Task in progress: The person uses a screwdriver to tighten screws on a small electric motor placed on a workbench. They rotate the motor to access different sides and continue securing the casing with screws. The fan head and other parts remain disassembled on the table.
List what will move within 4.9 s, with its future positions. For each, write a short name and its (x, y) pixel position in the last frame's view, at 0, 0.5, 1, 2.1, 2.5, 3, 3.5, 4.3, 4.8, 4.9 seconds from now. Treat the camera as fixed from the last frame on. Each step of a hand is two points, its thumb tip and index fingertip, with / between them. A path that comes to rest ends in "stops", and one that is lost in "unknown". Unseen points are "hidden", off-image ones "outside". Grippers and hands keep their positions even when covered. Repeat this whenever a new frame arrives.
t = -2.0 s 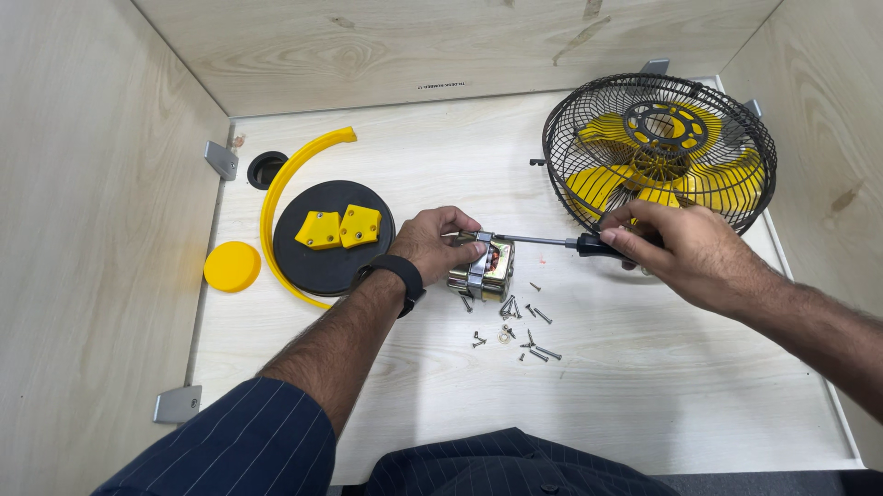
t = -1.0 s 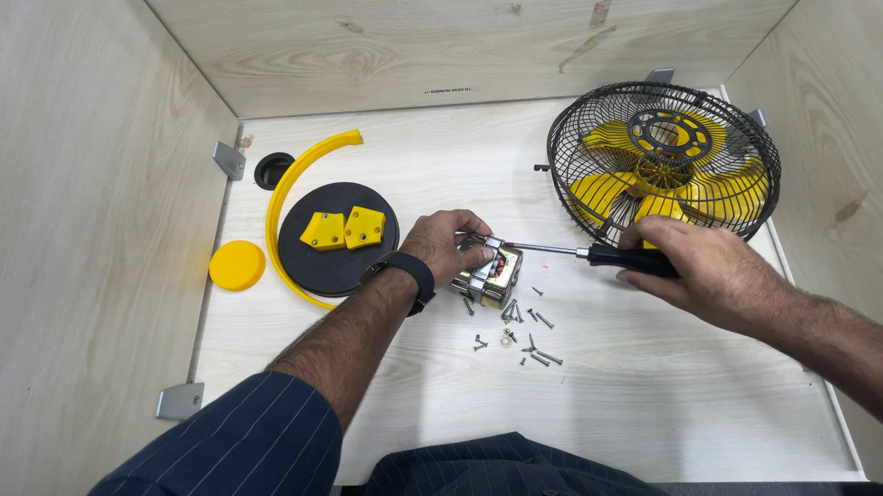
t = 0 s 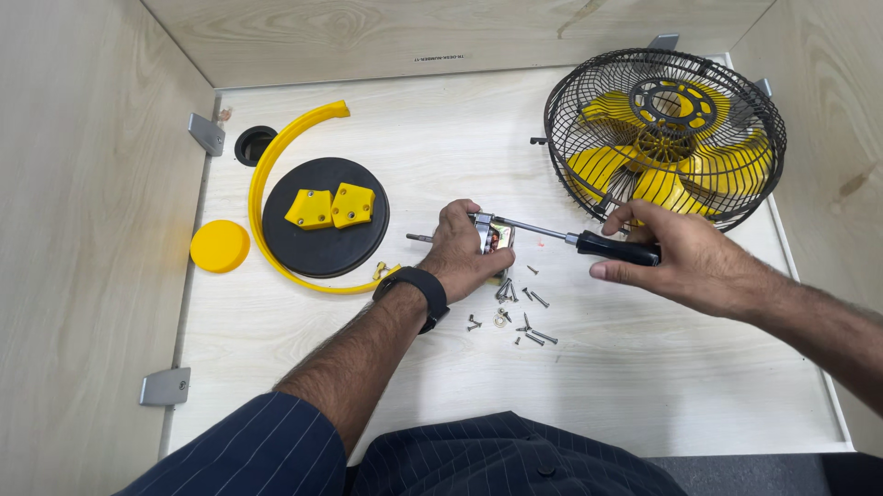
black-handled screwdriver: (585, 242) (590, 235) (589, 243) (589, 236) (586, 243) (592, 238) (589, 248) (591, 241) (587, 260) (584, 264)
left hand: (512, 254)/(470, 208) (511, 265)/(472, 209) (516, 264)/(469, 196) (516, 268)/(475, 213) (514, 273)/(473, 212) stops
right hand: (604, 270)/(616, 245) (613, 252)/(623, 235) (616, 269)/(620, 238) (610, 261)/(613, 226) (594, 249)/(611, 267) (607, 260)/(617, 224) (608, 261)/(633, 276) (602, 258)/(619, 249) (593, 252)/(603, 280) (595, 267)/(599, 280)

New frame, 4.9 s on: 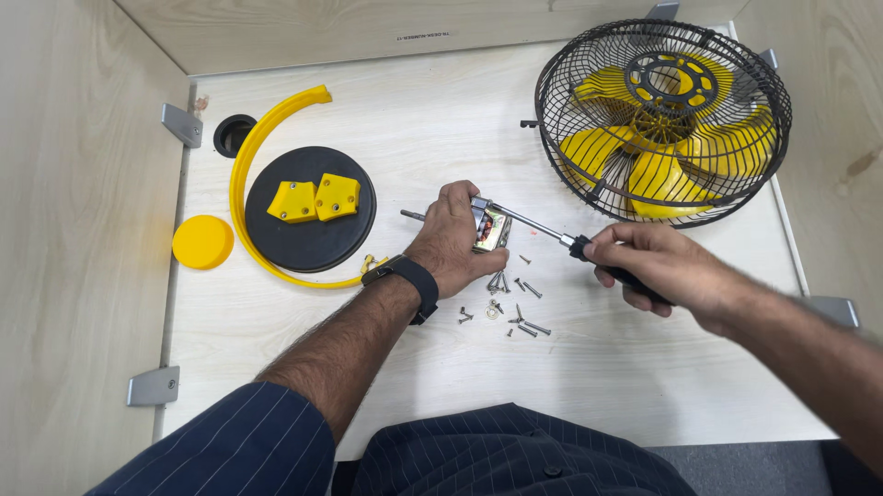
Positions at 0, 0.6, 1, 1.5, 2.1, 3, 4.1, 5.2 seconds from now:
black-handled screwdriver: (579, 248) (589, 258) (597, 250) (640, 244) stops
left hand: (505, 258)/(471, 192) (521, 236)/(469, 185) (452, 313)/(413, 242) (399, 386)/(377, 263) (398, 379)/(378, 259) (397, 371)/(390, 244) (429, 264)/(407, 194) (426, 338)/(424, 263)
right hand: (591, 252)/(594, 263) (575, 309)/(586, 264) (577, 308)/(587, 264) (554, 350)/(559, 299) (557, 354)/(562, 298) (589, 374)/(576, 291) (596, 255)/(613, 191) (613, 328)/(586, 280)

